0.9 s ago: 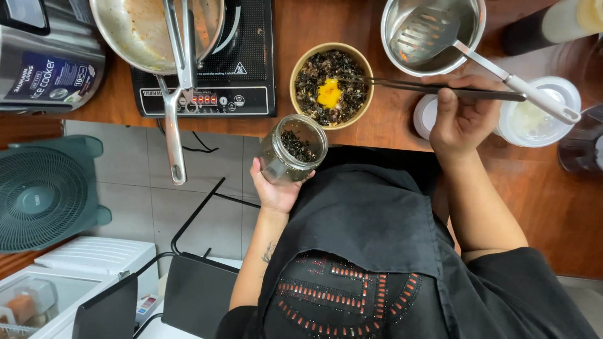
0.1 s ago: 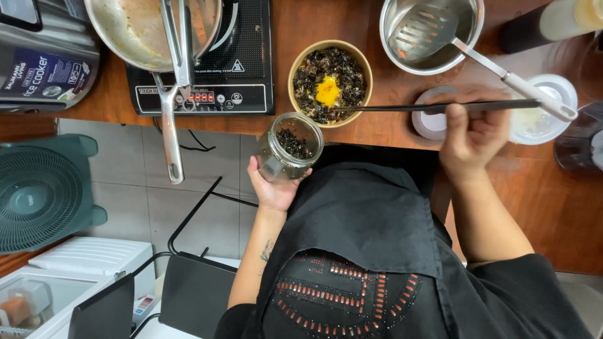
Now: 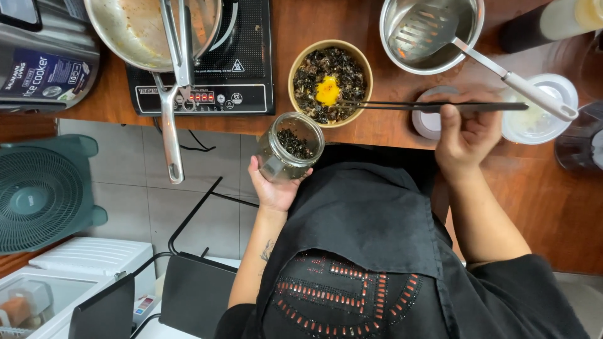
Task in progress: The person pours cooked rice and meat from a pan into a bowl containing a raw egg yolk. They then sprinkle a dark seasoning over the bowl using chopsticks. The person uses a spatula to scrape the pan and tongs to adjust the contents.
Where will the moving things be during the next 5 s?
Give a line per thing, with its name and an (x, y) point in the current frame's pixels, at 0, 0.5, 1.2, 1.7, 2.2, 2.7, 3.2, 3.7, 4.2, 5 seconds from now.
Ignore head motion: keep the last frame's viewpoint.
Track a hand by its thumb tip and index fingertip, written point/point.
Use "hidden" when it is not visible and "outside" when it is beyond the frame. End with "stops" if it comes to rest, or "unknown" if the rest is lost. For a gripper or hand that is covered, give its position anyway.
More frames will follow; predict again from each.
glass jar of dark seasoning: (289, 149) (290, 147) (286, 149) (284, 147) (286, 149) (283, 148) (259, 154) (244, 154) (305, 138) (380, 128)
long metal chopsticks (tweezers): (435, 106) (434, 115) (439, 85) (448, 105) (423, 115) (460, 119) (313, 79) (147, 34) stops
round gray jar lid: (437, 113) (437, 113) (437, 113) (437, 113) (437, 113) (437, 113) (437, 113) (437, 113) (439, 111) (470, 142)
left hand: (254, 156)/(278, 140) (255, 156)/(279, 140) (250, 157)/(274, 142) (248, 156)/(273, 140) (245, 154)/(276, 141) (247, 154)/(276, 142) (214, 155)/(249, 143) (203, 147)/(236, 139) (264, 107)/(297, 113) (349, 104)/(374, 93)
right hand: (451, 105)/(460, 103) (447, 118)/(459, 115) (451, 85)/(460, 82) (475, 100)/(482, 95) (471, 114)/(472, 112) (485, 117)/(489, 114) (178, 53)/(160, 51) (233, 70)/(215, 49) (406, 116)/(445, 85) (489, 171)/(486, 103)

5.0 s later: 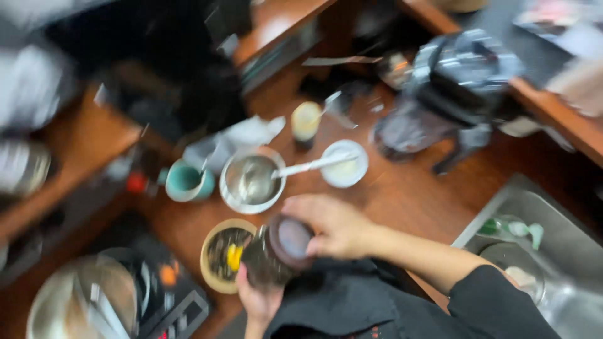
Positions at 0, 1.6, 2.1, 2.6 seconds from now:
glass jar of dark seasoning: (273, 254) (89, 215) hidden hidden
round gray jar lid: (292, 239) (99, 207) hidden hidden
left hand: (241, 263)/(254, 240) outside outside (225, 290)/(209, 278)
right hand: (308, 247)/(288, 210) (143, 231)/(82, 249) unknown

